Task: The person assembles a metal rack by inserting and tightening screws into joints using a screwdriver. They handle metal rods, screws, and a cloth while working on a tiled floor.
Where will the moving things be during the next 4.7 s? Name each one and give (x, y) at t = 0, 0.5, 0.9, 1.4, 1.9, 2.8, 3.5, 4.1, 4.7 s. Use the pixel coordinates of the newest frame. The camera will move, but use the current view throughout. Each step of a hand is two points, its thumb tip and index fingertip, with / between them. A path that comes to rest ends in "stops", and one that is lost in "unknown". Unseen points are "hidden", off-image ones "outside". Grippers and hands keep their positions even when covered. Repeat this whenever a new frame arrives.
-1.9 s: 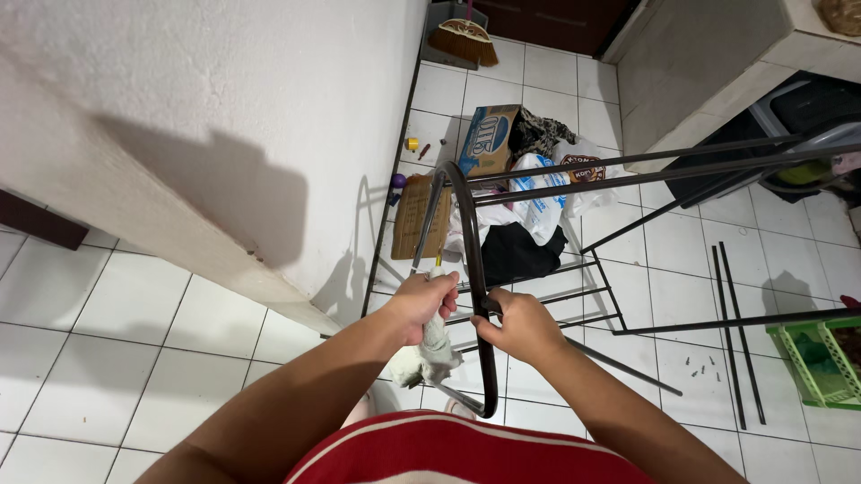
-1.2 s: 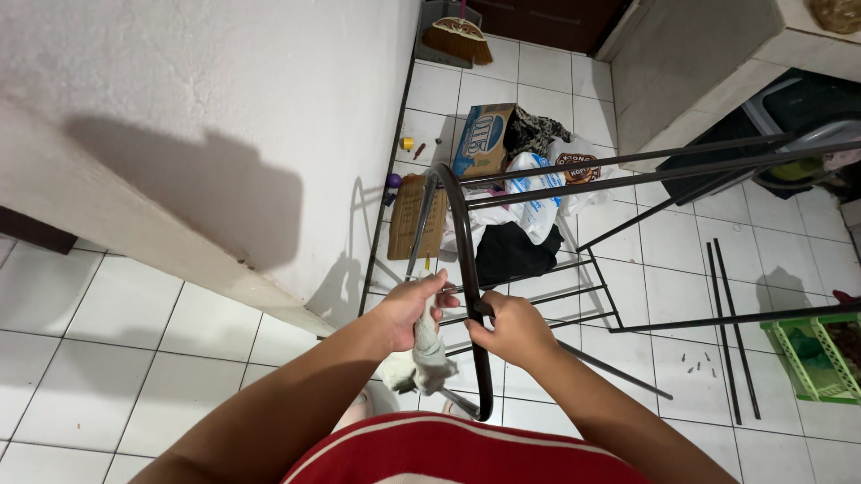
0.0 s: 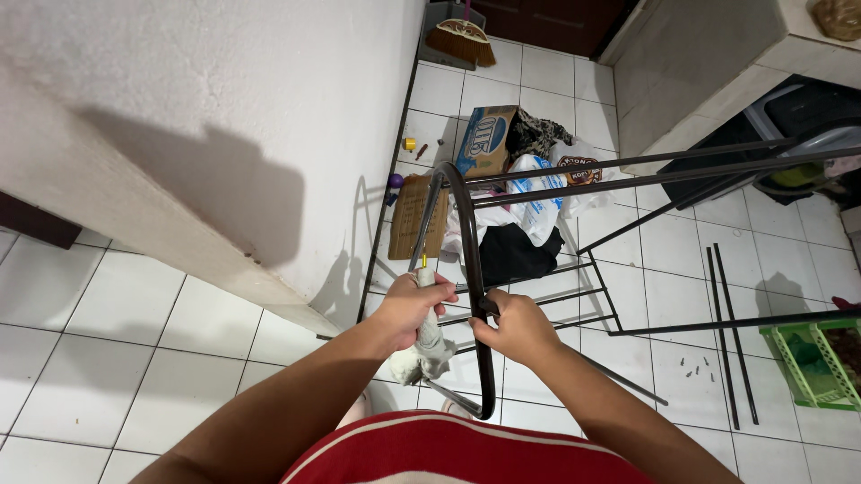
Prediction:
cloth-wrapped yellow screwdriver: (428, 333) (428, 332) (427, 333) (428, 328) (421, 336) (503, 464) outside outside outside
black metal rack frame: (562, 250) (564, 248) (563, 248) (562, 248) (566, 251) (695, 234) stops
black metal rod: (587, 360) (584, 360) (584, 360) (584, 359) (588, 365) outside outside outside outside
small metal screw: hidden hidden hidden hidden hidden (532, 411) outside outside outside
left hand: (454, 287)/(450, 285) (451, 280)/(451, 293) (452, 282)/(449, 289) (443, 276)/(445, 279) (437, 281)/(438, 287) (546, 409)/(531, 413) outside outside outside
right hand: (473, 323)/(484, 312) (472, 324)/(484, 311) (471, 324)/(482, 312) (472, 324)/(485, 313) (477, 326)/(489, 314) outside outside outside outside

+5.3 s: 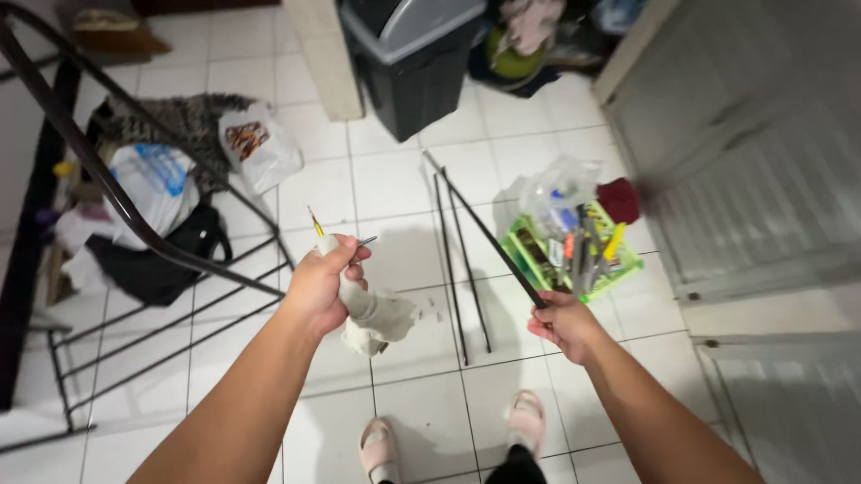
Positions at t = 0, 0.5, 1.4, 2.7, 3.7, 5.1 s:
cloth-wrapped yellow screwdriver: (361, 301) (373, 289) (413, 329) (420, 330) (273, 359) (267, 79)
black metal rod: (487, 234) (498, 225) (490, 264) (496, 214) stops
small metal screw: (367, 241) hidden hidden (455, 322) hidden hidden
left hand: (350, 240)/(350, 244) (345, 251)/(344, 255) (411, 320)/(410, 320) (425, 327)/(428, 329) (207, 307)/(249, 302) outside
right hand: (538, 313)/(534, 296) (513, 304)/(518, 296) (512, 335)/(516, 328) (451, 342)/(450, 343) (232, 349)/(212, 313) (228, 5)/(244, 37)

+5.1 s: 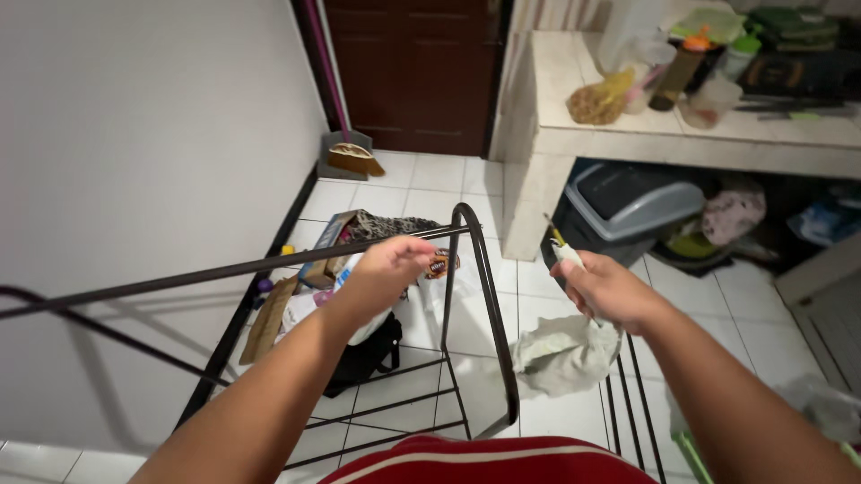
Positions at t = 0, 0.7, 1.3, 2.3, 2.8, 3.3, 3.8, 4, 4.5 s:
cloth-wrapped yellow screwdriver: (579, 323) (561, 282) (542, 259) (546, 252) (531, 258) (549, 257) (533, 253) (550, 260) (546, 274)
black metal rack frame: (303, 329) (322, 331) (315, 334) (316, 335) (314, 333) (309, 337) (310, 337) (312, 335) (318, 341)
left hand: (428, 260)/(436, 254) (469, 224)/(446, 247) (472, 232)/(461, 252) (477, 238)/(466, 254) (477, 235)/(466, 251) (460, 261)/(442, 262) (461, 258)/(450, 261) stops
right hand: (562, 266)/(558, 282) (529, 247)/(532, 266) (514, 244)/(521, 260) (516, 241)/(522, 258) (518, 249)/(522, 247) (520, 240)/(528, 258) (516, 252)/(529, 250) (512, 248)/(531, 264) (516, 256)/(526, 261)

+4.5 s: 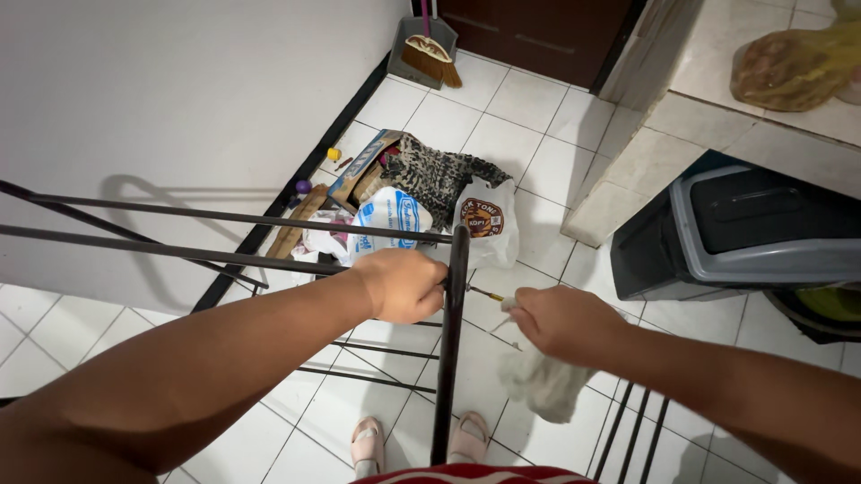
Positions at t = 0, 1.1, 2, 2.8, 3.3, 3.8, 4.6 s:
cloth-wrapped yellow screwdriver: (538, 352) (539, 332) (552, 328) (562, 324) (538, 337) (559, 314) (519, 298)
right hand: (507, 313)/(521, 319) (516, 312)/(525, 296) (515, 297)/(532, 318) (518, 297)/(535, 319) (510, 307)/(522, 312) (518, 300)/(530, 321) (506, 308)/(521, 306)

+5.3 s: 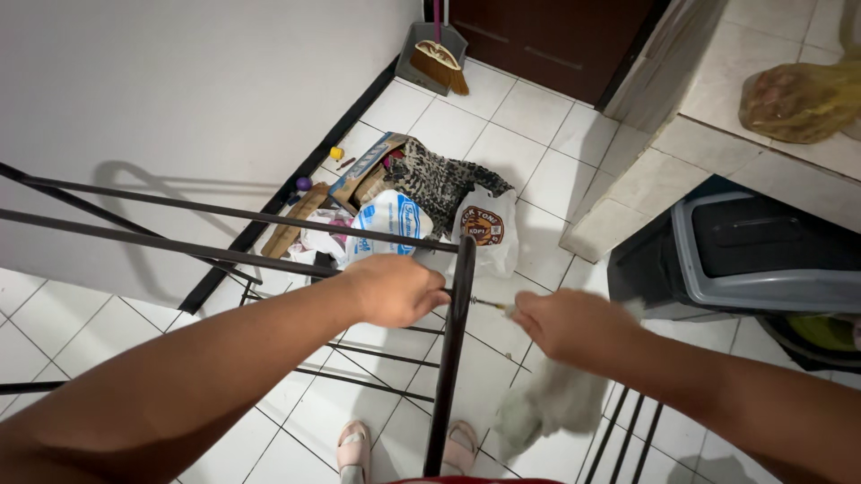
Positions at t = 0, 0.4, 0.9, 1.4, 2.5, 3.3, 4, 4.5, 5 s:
cloth-wrapped yellow screwdriver: (545, 374) (542, 339) (565, 363) (517, 321) (570, 334) (531, 326) (569, 338) (529, 295) (559, 330)
black metal rack frame: (273, 298) (272, 300) (271, 300) (270, 300) (276, 293) (268, 302) (266, 317) (278, 317) (260, 333)
left hand: (442, 300)/(426, 302) (443, 298)/(419, 300) (444, 301)/(428, 302) (445, 295)/(425, 297) (442, 296)/(418, 297) (439, 301)/(415, 303) (438, 285)/(425, 280) (435, 289)/(416, 289) (435, 282)/(416, 283)
right hand: (511, 321)/(531, 325) (520, 320)/(528, 326) (516, 316)/(530, 344) (511, 319)/(520, 320) (528, 308)/(528, 329) (517, 321)/(526, 318) (517, 303)/(528, 326) (526, 309)/(527, 304) (517, 310)/(530, 324)

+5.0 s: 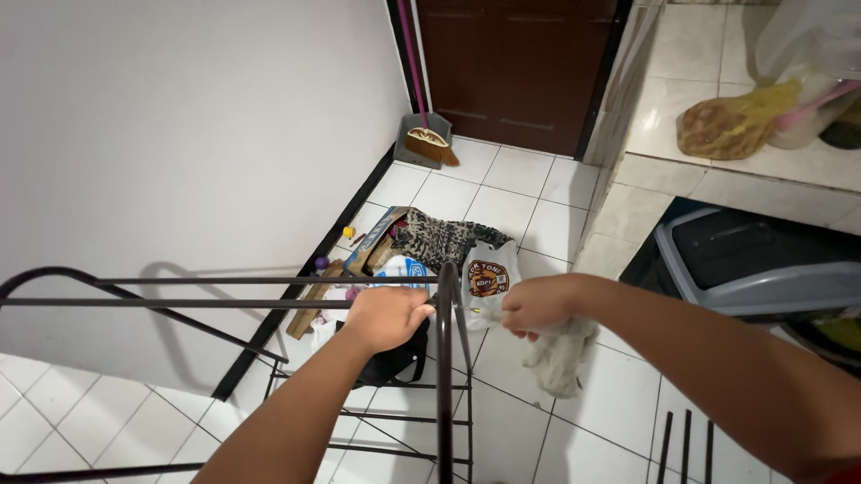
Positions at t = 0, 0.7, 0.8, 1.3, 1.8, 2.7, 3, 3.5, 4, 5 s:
cloth-wrapped yellow screwdriver: (545, 339) (566, 339) (564, 329) (543, 351) (512, 315) (549, 344) (511, 319) (556, 340) (513, 308) (522, 304)
black metal rack frame: (282, 363) (298, 342) (304, 335) (297, 341) (290, 347) (295, 341) (297, 340) (303, 340) (298, 344) (288, 347)
left hand: (430, 307)/(414, 312) (445, 320)/(431, 308) (442, 309)/(412, 286) (355, 296)/(388, 301) (355, 303)/(387, 306) stops
right hand: (505, 325)/(520, 338) (520, 324)/(526, 344) (519, 319)/(522, 344) (518, 325)/(527, 354) (514, 324)/(531, 319) (516, 320)/(523, 338) (517, 323)/(521, 321) (517, 317)/(531, 341) (511, 321)/(523, 324) (512, 325)/(527, 323)

